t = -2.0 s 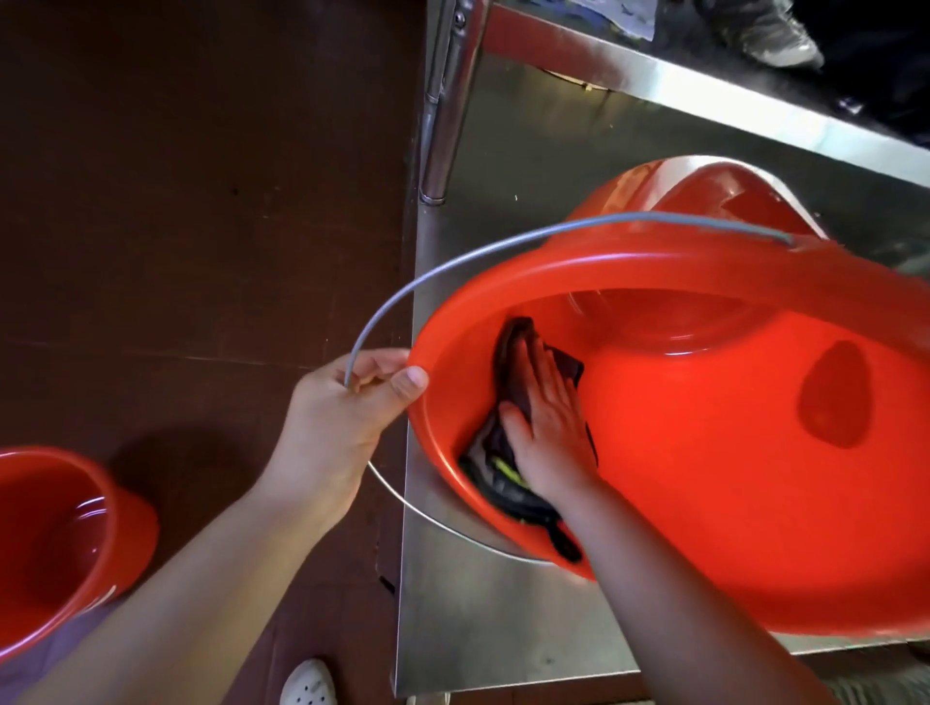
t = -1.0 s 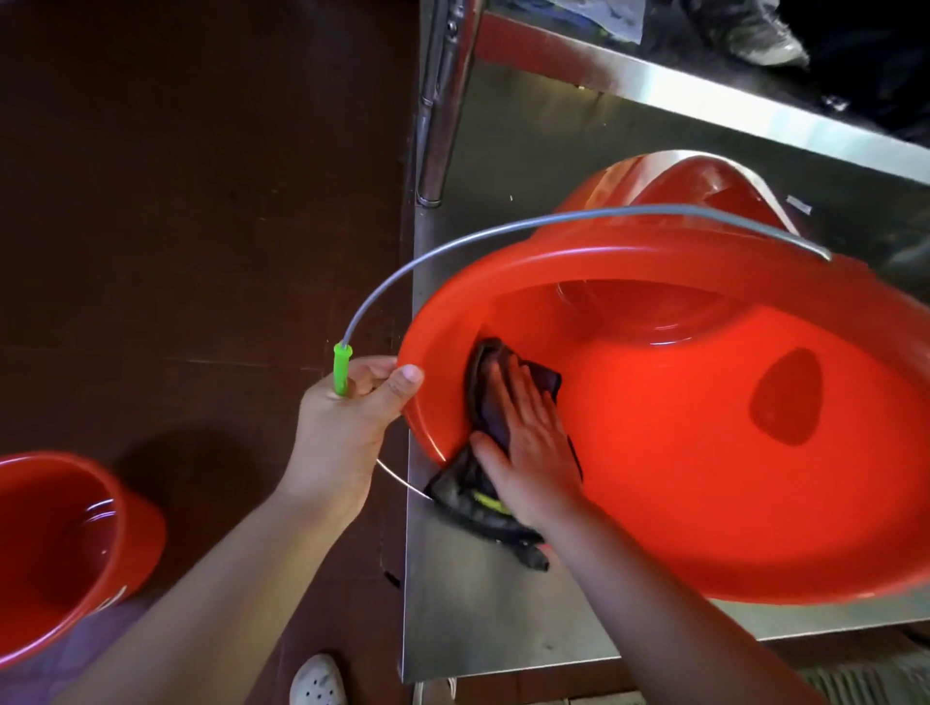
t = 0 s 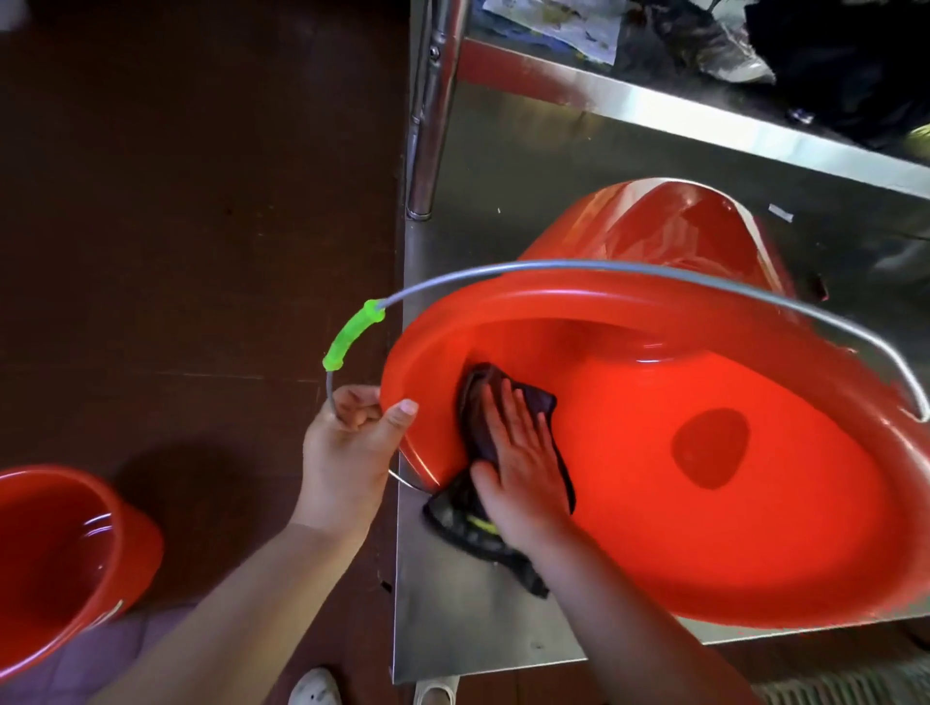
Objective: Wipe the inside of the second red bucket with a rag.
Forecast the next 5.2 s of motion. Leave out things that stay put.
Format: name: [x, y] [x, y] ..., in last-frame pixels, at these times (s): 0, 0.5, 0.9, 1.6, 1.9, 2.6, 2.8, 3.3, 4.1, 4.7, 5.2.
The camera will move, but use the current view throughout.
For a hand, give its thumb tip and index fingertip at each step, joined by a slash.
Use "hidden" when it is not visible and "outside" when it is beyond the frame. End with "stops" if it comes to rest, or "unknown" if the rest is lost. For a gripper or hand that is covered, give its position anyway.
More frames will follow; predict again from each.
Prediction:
red bucket with green-grip wire handle: [668, 414] [643, 388] [648, 396] [625, 372] [641, 383] [616, 342] [615, 347] [601, 339] [623, 359] [619, 378] [636, 391]
dark gray and green rag: [497, 472] [549, 408] [481, 502] [551, 391] [475, 487] [540, 374] [510, 404] [501, 391] [464, 468] [547, 383] [475, 469]
left hand: [415, 402]/[398, 397] [428, 393]/[387, 379] [423, 392]/[377, 381] [455, 415]/[370, 323] [429, 408]/[407, 364] [403, 388]/[366, 348] [416, 415]/[406, 395] [391, 359]/[377, 356] [405, 406]/[398, 384] [413, 430]/[410, 420] [403, 404]/[394, 393]
right hand: [479, 464]/[487, 385] [520, 367]/[539, 329] [452, 488]/[469, 414] [522, 368]/[540, 330] [448, 454]/[476, 395] [508, 357]/[525, 315] [480, 376]/[506, 332] [475, 366]/[492, 315] [442, 450]/[456, 380] [520, 357]/[541, 320] [450, 459]/[462, 381]

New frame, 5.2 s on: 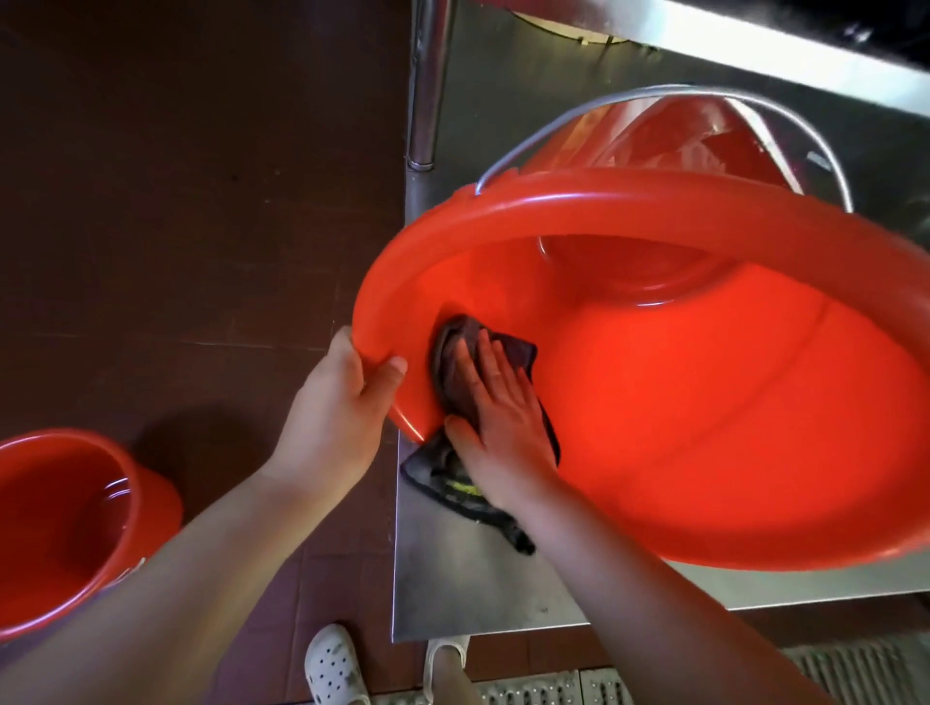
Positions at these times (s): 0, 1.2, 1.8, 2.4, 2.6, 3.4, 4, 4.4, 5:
red bucket with green-grip wire handle: [654, 342] [773, 429] [829, 460] [886, 319] [912, 326] [844, 358] [810, 323] [838, 303] [867, 315]
dark gray and green rag: [477, 429] [586, 453] [673, 384] [610, 294] [581, 365] [650, 330] [629, 348] [608, 281] [611, 383]
left hand: [398, 358]/[388, 346] [458, 330]/[426, 322] [478, 210]/[444, 131] [561, 155]/[606, 82] [578, 163]/[629, 65] [469, 194]/[504, 94] [407, 226]/[432, 159] [461, 174]/[494, 109] [497, 157]/[533, 69]
right hand: [450, 419]/[463, 336] [559, 417]/[567, 367] [686, 338]/[671, 290] [553, 305]/[579, 248] [532, 409]/[523, 367] [608, 341]/[653, 281] [598, 327]/[665, 287] [571, 308]/[563, 233] [597, 433]/[549, 392]

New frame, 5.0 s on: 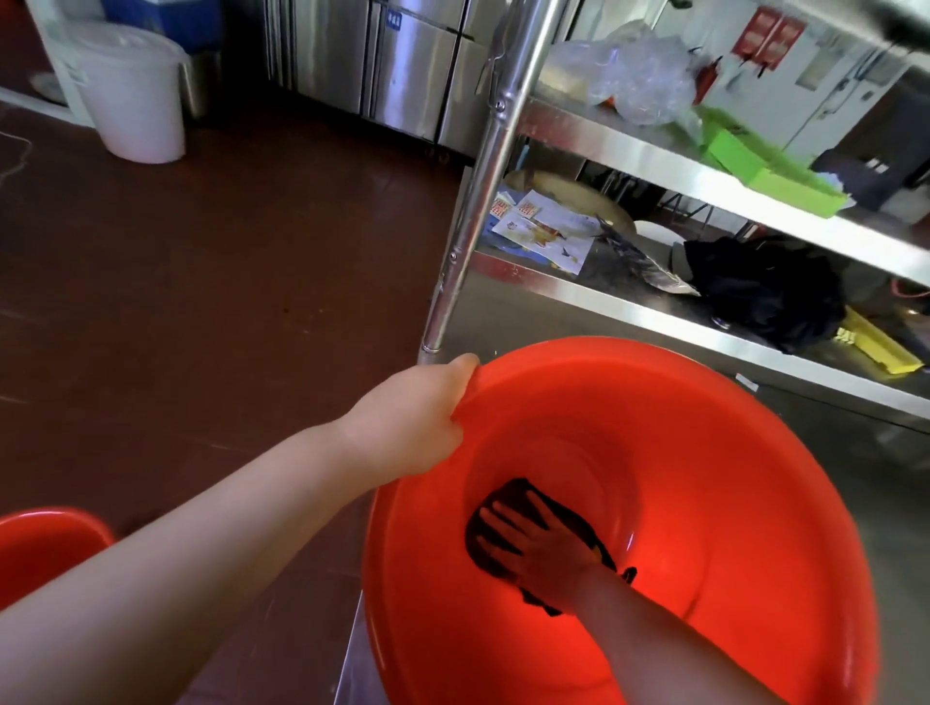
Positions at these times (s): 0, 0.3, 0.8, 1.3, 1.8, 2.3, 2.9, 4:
red bucket with green-grip wire handle: [618, 526] [612, 533] [616, 539] [633, 556] [616, 560] [601, 572] [557, 579] [586, 552]
dark gray and green rag: [538, 545] [573, 515] [565, 438] [644, 364] [640, 380] [731, 455] [643, 395] [629, 387]
left hand: [446, 414]/[472, 372] [437, 424]/[460, 379] [455, 400]/[467, 383] [476, 414]/[494, 399] [457, 425]/[472, 407] [466, 451]/[457, 428] [541, 374]/[502, 366] [523, 385]/[500, 367]
right hand: [523, 587]/[491, 545] [555, 546]/[529, 488] [585, 449]/[564, 383] [591, 401]/[614, 321] [585, 399]/[622, 330] [704, 440]/[764, 387] [609, 405]/[638, 337] [606, 393]/[614, 327]

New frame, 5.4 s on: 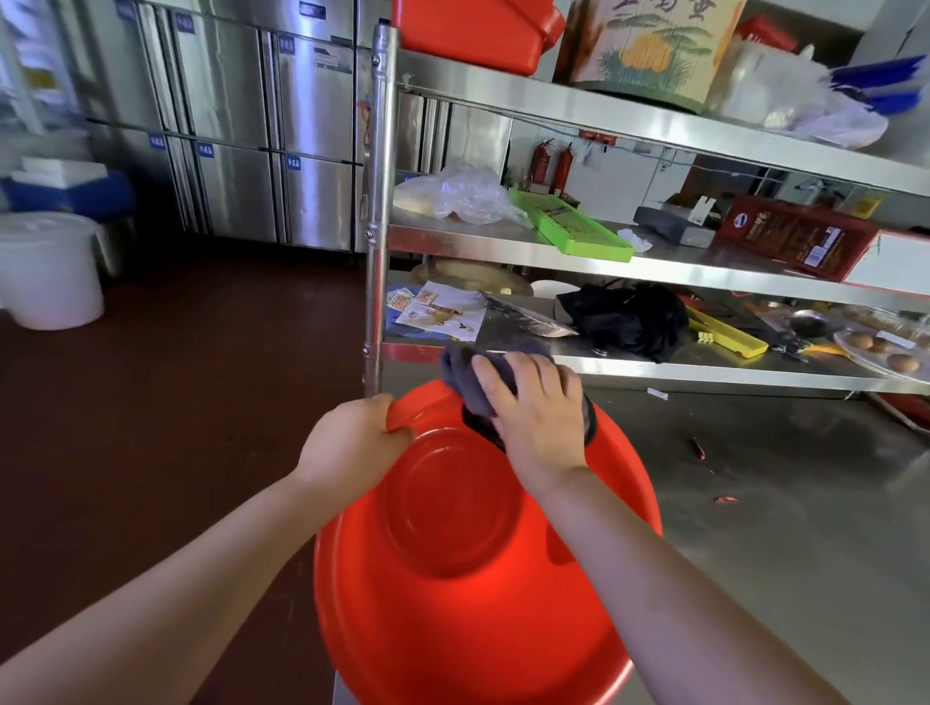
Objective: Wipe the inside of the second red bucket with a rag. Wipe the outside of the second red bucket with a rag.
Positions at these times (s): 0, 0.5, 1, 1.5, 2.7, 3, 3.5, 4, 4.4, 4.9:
red bucket with green-grip wire handle: [487, 545] [468, 548] [482, 557] [467, 549] [436, 504] [460, 529] [474, 554] [556, 586] [531, 599] [505, 598]
dark gray and green rag: [501, 392] [551, 445] [515, 405] [573, 461] [580, 543] [634, 588] [669, 661] [721, 574] [623, 599] [544, 543]
left hand: [409, 422]/[392, 430] [371, 433]/[340, 463] [423, 416]/[406, 417] [388, 416]/[362, 438] [325, 435]/[313, 434] [360, 469]/[354, 472] [476, 686]/[457, 614] [573, 442]/[498, 450] [526, 431]/[484, 471] [490, 419]/[456, 461]
right hand: [500, 407]/[484, 359] [531, 424]/[551, 381] [502, 417]/[505, 364] [565, 432]/[579, 385] [591, 510]/[617, 453] [650, 555]/[678, 478] [668, 631]/[680, 548] [706, 561]/[718, 494] [596, 588]/[567, 516] [498, 523]/[489, 451]

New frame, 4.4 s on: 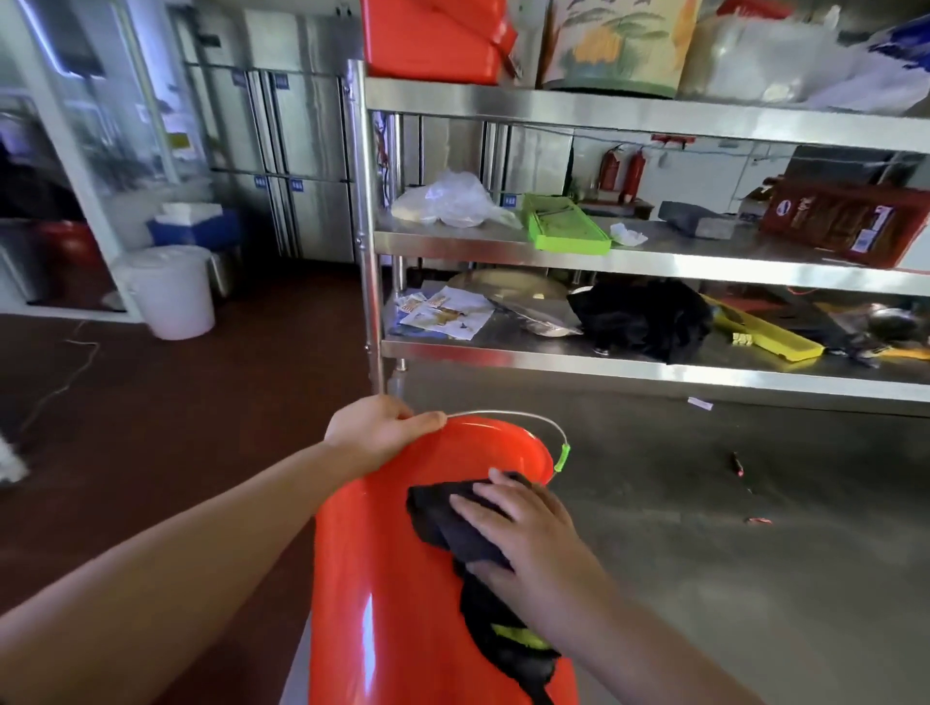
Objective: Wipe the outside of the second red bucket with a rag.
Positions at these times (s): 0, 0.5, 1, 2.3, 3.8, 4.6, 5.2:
red bucket with green-grip wire handle: [429, 567] [412, 566] [396, 570] [412, 575] [382, 567] [360, 571] [412, 567]
dark gray and green rag: [487, 567] [438, 512] [397, 640] [408, 664] [406, 524] [353, 657] [429, 491]
left hand: [442, 410]/[404, 445] [418, 399]/[392, 439] [403, 405]/[408, 419] [422, 405]/[445, 407] [391, 397]/[387, 412] [318, 407]/[325, 427] [352, 416]/[356, 433]
right hand: [461, 553]/[446, 484] [392, 488]/[404, 425] [361, 672]/[361, 586] [393, 697]/[374, 605] [390, 517]/[372, 465] [347, 695]/[319, 615] [410, 476]/[394, 431]

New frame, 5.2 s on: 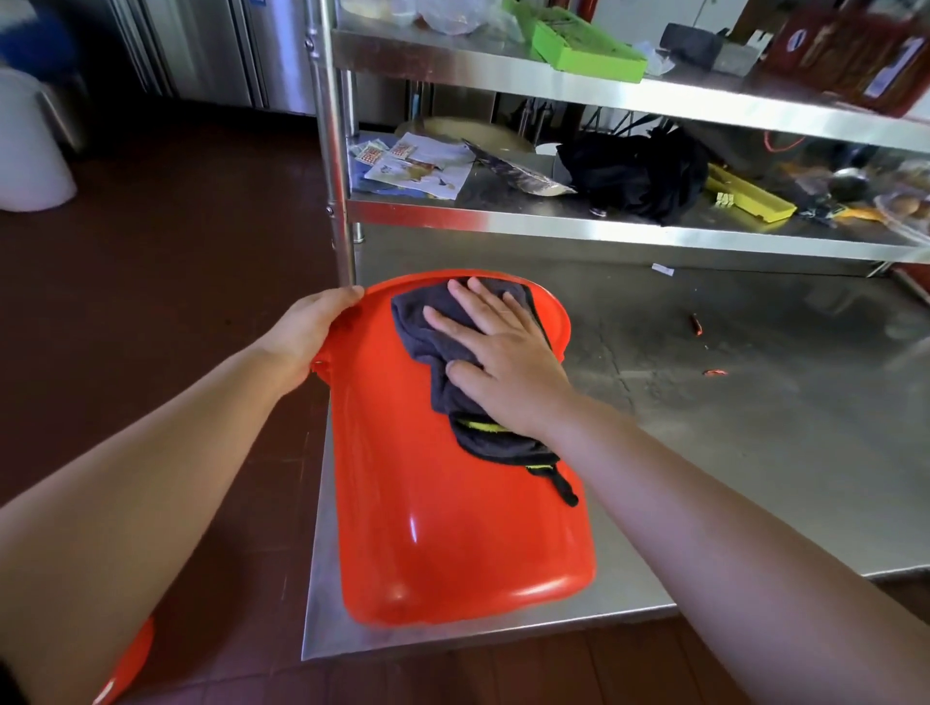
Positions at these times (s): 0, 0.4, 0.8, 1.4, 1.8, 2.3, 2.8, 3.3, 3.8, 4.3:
red bucket with green-grip wire handle: [453, 448] [440, 441] [436, 440] [429, 448] [403, 440] [435, 460] [414, 451] [412, 458] [433, 475] [409, 470]
dark gray and green rag: [475, 371] [474, 517] [459, 486] [460, 433] [418, 545] [460, 379] [451, 544] [437, 489] [466, 472] [444, 524]
left hand: [359, 290]/[368, 311] [349, 284]/[375, 256] [442, 248]/[431, 259] [393, 264]/[393, 292] [370, 258]/[365, 275] [375, 275]/[380, 297] [322, 296]/[351, 265] [405, 264]/[392, 291] [399, 279]/[390, 314] [339, 288]/[349, 315]
right hand: [452, 356]/[425, 306] [467, 553]/[420, 482] [456, 509]/[406, 445] [446, 441]/[409, 383] [419, 588]/[360, 530] [447, 360]/[414, 313] [454, 571]/[399, 506] [434, 506]/[377, 447] [455, 478]/[409, 418] [449, 545]/[386, 488]

